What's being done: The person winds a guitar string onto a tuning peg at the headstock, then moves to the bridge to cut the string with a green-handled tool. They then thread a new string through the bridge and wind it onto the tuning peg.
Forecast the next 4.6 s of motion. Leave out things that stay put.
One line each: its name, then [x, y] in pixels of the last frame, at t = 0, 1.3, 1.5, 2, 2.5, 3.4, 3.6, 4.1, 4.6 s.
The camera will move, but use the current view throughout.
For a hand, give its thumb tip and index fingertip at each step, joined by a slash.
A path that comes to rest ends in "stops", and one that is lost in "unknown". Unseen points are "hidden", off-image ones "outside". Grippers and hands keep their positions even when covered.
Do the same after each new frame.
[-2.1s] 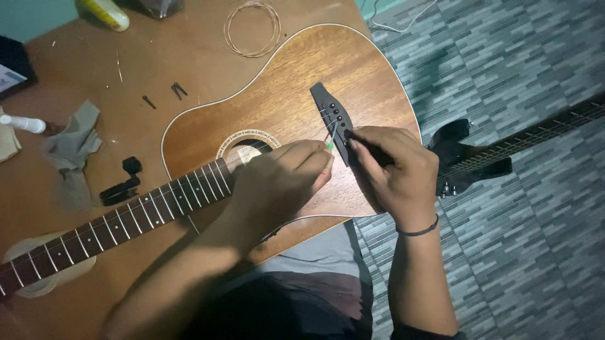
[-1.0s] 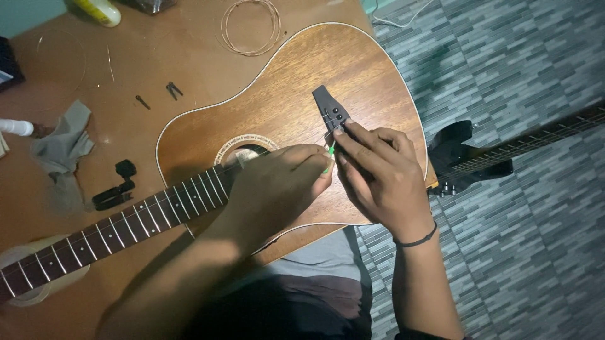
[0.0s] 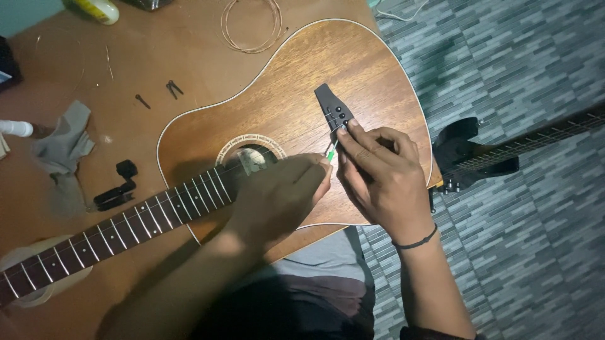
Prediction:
green-handled tool: [331, 154] [329, 152] [329, 147] [314, 131] [335, 125] [321, 125] [312, 126] [163, 183] [125, 195]
black bridge pin: [346, 134] [346, 134] [346, 134] [342, 122] hidden hidden hidden [248, 128] [142, 90]
guitar string with gold ball end: [206, 185] [206, 185] [206, 185] [206, 185] [330, 129] [334, 126] [337, 123] [262, 171] [208, 182]
left hand: [327, 168]/[316, 170] [314, 171]/[317, 176] [310, 171]/[313, 171] [302, 148]/[297, 155] [322, 136]/[309, 134] [321, 143]/[301, 150] [316, 146]/[292, 157] [217, 205]/[175, 210] [156, 212]/[123, 227]
right hand: [344, 154]/[333, 133] [343, 155]/[332, 135] [345, 154]/[338, 134] [349, 122]/[345, 118] [358, 119]/[359, 109] [348, 133]/[344, 124] [356, 129]/[354, 121] [261, 117]/[252, 83] [154, 79]/[151, 72]

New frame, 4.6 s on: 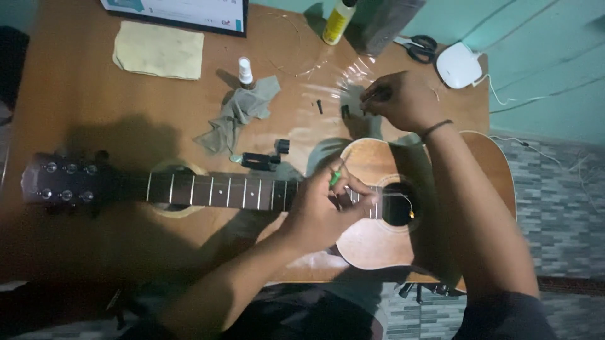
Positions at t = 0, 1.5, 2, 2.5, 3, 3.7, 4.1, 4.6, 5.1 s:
green-handled tool: [337, 174] [389, 126] [383, 121] stops
black bridge pin: [365, 108] [319, 118] [319, 118] [319, 118] hidden hidden hidden hidden hidden
guitar string with gold ball end: [388, 195] [388, 194] [380, 183] [415, 325] outside outside outside outside outside
left hand: [370, 200]/[338, 197] [375, 198]/[357, 192] [361, 185]/[341, 181] outside outside unknown
right hand: [368, 103]/[367, 98] [397, 113]/[395, 116] [390, 106]/[391, 100] [431, 335]/[467, 329] outside outside outside outside outside

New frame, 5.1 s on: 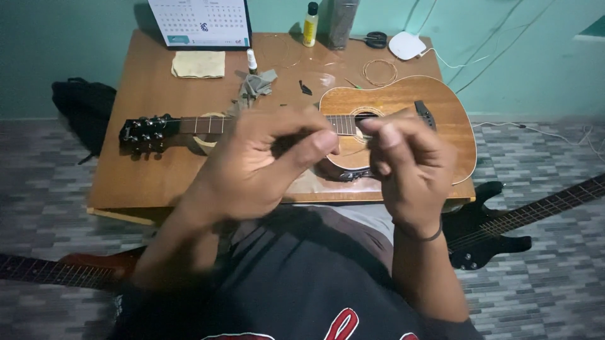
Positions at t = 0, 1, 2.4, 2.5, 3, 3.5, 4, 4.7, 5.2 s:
guitar string with gold ball end: [353, 135] [329, 130] [345, 138] [349, 124] [354, 115] [354, 131] [354, 137] [359, 140] [349, 142]
left hand: [332, 142]/[336, 155] [355, 185]/[335, 152] [307, 143]/[296, 160] [297, 123]/[285, 143] [327, 124]/[309, 143] [312, 130]/[322, 133] [341, 174]/[347, 156] [332, 183]/[337, 150] [327, 176]/[347, 149]
right hand: [387, 130]/[366, 126] [366, 146]/[361, 142] [397, 134]/[401, 137] [396, 137]/[403, 149] [430, 129]/[363, 134] [400, 123]/[389, 145] [395, 122]/[379, 142] [395, 138]/[389, 138] [385, 136]/[378, 142]

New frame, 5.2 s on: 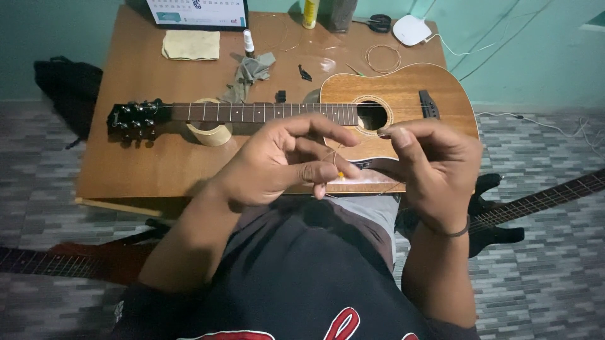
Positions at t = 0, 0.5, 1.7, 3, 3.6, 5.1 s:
guitar string with gold ball end: [357, 137] [358, 137] [351, 143] [392, 108] [372, 105] [366, 107]
left hand: [334, 175]/[356, 145] [333, 171]/[345, 146] [346, 154]/[350, 152] [326, 112]/[325, 117] [335, 117]/[329, 130] [323, 111]/[327, 122]
right hand: [396, 131]/[387, 137] [382, 128]/[378, 129] [362, 142]/[364, 141] [479, 129]/[460, 147] [427, 143]/[414, 144] [388, 145]/[381, 144]

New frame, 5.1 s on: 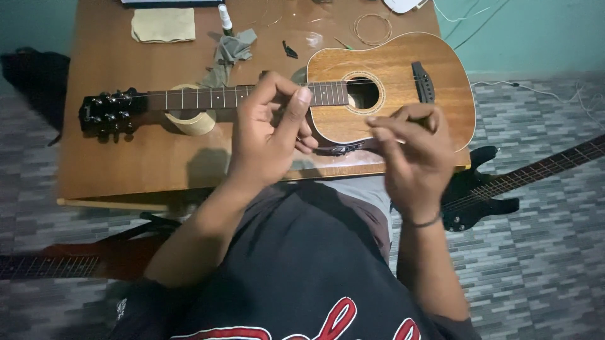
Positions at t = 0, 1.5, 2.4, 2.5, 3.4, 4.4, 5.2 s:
guitar string with gold ball end: [352, 85] [360, 93] [360, 90] [360, 90] [320, 77] [332, 126] [349, 121]
left hand: [303, 93]/[309, 105] [296, 97]/[303, 107] [300, 110]/[306, 117] [299, 107]/[307, 115] [279, 63]/[279, 76] [306, 132]/[310, 138] [325, 142]/[320, 153]
right hand: [377, 127]/[370, 126] [388, 128]/[365, 119] [431, 120]/[420, 116] [409, 118]/[407, 117] [357, 158]/[368, 127] [364, 133]/[363, 134] [352, 136]/[354, 139]

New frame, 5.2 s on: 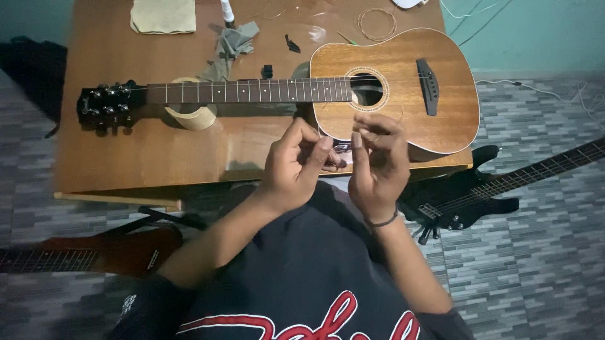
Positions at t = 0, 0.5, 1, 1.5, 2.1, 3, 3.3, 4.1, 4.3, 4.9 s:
guitar string with gold ball end: [354, 118] [333, 131] [337, 126] [346, 113] [329, 134] [332, 139] [327, 133] [326, 142] stops
left hand: [329, 139]/[324, 150] [293, 114]/[294, 119] [311, 138]/[307, 124] [328, 155]/[324, 150] [338, 170]/[335, 161] [325, 160]/[318, 160] [327, 162]/[322, 161] [340, 161]/[333, 162] [343, 170]/[336, 168] [334, 164]/[331, 160]
right hand: [356, 134]/[358, 137] [359, 151]/[369, 139] [380, 135]/[376, 143] [387, 127]/[384, 127] [364, 139]/[361, 137] [356, 147]/[352, 150] [367, 138]/[359, 131] [345, 142]/[349, 144] [343, 144]/[348, 144] [348, 138]/[347, 138]

